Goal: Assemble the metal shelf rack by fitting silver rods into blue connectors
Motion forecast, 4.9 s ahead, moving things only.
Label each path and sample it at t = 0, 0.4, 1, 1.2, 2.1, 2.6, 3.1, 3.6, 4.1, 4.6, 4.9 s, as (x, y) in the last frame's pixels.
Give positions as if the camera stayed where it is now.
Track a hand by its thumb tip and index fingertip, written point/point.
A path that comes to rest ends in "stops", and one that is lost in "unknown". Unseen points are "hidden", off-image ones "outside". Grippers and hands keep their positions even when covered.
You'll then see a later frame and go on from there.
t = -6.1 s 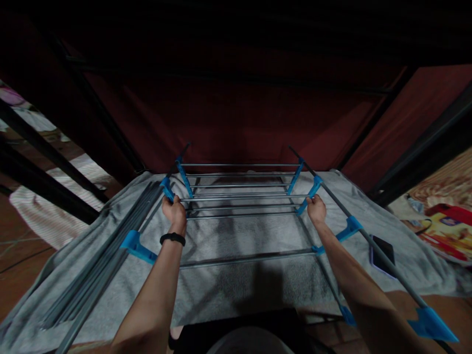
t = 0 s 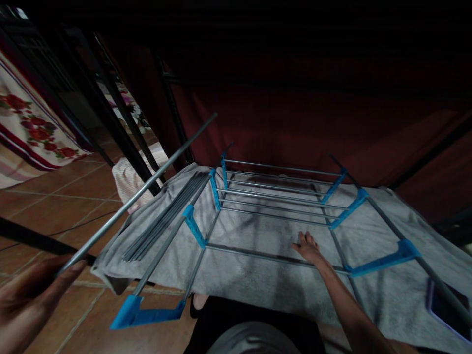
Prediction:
silver metal rod: hidden (256, 270) (266, 238) (267, 236) (268, 231) (269, 231) (264, 227) (273, 218) (279, 211) (279, 208) (276, 203)
right hand: (294, 244)/(301, 233) (295, 245)/(302, 234) (295, 244)/(301, 235) (297, 247)/(301, 237) (310, 243)/(309, 230) (306, 241)/(305, 231) (310, 238)/(315, 236) (323, 213)/(325, 215) (328, 202)/(330, 202) stops

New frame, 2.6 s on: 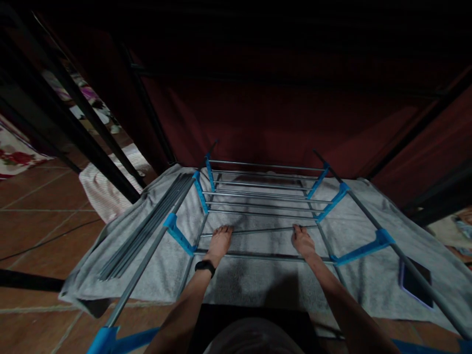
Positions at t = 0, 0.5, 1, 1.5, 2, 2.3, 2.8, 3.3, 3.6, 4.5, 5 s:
silver metal rod: (260, 230) (255, 226) (264, 218) (269, 210) (269, 207) (267, 203) (264, 192) (265, 189) (267, 187) stops
left hand: (227, 236)/(233, 232) (218, 237)/(225, 231) (226, 228)/(229, 225) (232, 222)/(234, 218) (232, 216)/(233, 212) (231, 210)/(232, 206) (228, 197)/(232, 192) (229, 193)/(234, 191) (229, 189)/(234, 188) stops
right hand: (295, 236)/(294, 226) (298, 233)/(303, 231) (310, 209)/(312, 210) (314, 197)/(315, 198) (316, 197)/(316, 196) (316, 195)/(316, 195) (316, 193)/(316, 192) (307, 197)/(306, 195) (306, 197)/(305, 194) (309, 206)/(307, 200) (314, 212)/(313, 206)

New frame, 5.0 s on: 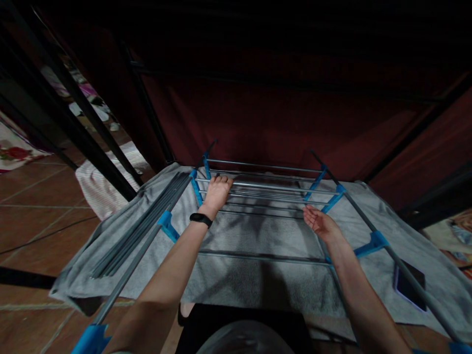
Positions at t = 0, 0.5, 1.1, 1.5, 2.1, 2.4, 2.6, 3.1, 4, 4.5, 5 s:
left hand: (225, 187)/(231, 186) (225, 189)/(231, 186) (228, 189)/(232, 185) (236, 187)/(239, 177) (224, 225)/(227, 213) (218, 266)/(226, 254) (217, 273)/(226, 261) (196, 322)/(206, 318) (128, 266)/(127, 262) (157, 232)/(157, 231) (166, 222)/(166, 215)
right hand: (310, 214)/(309, 207) (309, 215)/(308, 210) (310, 216)/(310, 211) (310, 209)/(311, 206) (305, 202)/(297, 197) (294, 198)/(289, 190) (290, 196)/(286, 187) (291, 212)/(288, 201) (320, 228)/(318, 219) (351, 215)/(359, 213) (357, 209)/(358, 208)

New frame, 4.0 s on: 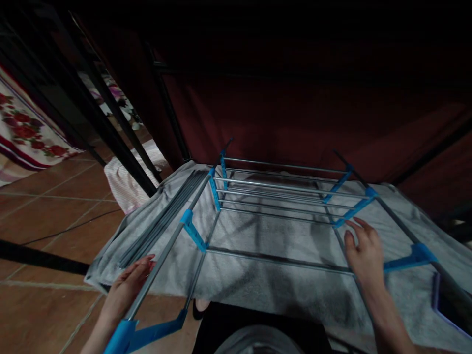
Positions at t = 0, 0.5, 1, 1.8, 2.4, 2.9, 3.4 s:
metal shelf rack with blue connectors: (275, 217) (276, 217) (275, 214) (275, 206) stops
left hand: (153, 260)/(151, 255) (180, 228)/(179, 227) (189, 219)/(188, 212) (199, 203)/(201, 198) (198, 206)/(199, 201) (190, 204)/(196, 202) (173, 233)/(173, 231)
right hand: (348, 234)/(345, 223) (386, 221)/(395, 219) (393, 215)/(394, 214) (383, 206)/(384, 205) (380, 203)/(385, 206) (366, 204)/(376, 196) (294, 281)/(287, 270)

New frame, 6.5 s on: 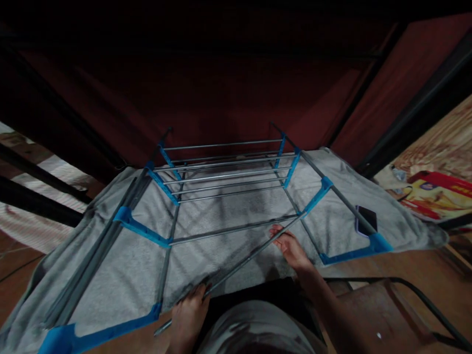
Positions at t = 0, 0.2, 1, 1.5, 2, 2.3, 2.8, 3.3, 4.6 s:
silver metal rod: (238, 266) (236, 260) (229, 244) (231, 239) (231, 237) (231, 236) (229, 234) (239, 230) (241, 222)
right hand: (278, 235)/(275, 229) (281, 230)/(277, 227) (284, 222)/(283, 222) (288, 215)/(286, 215) stops

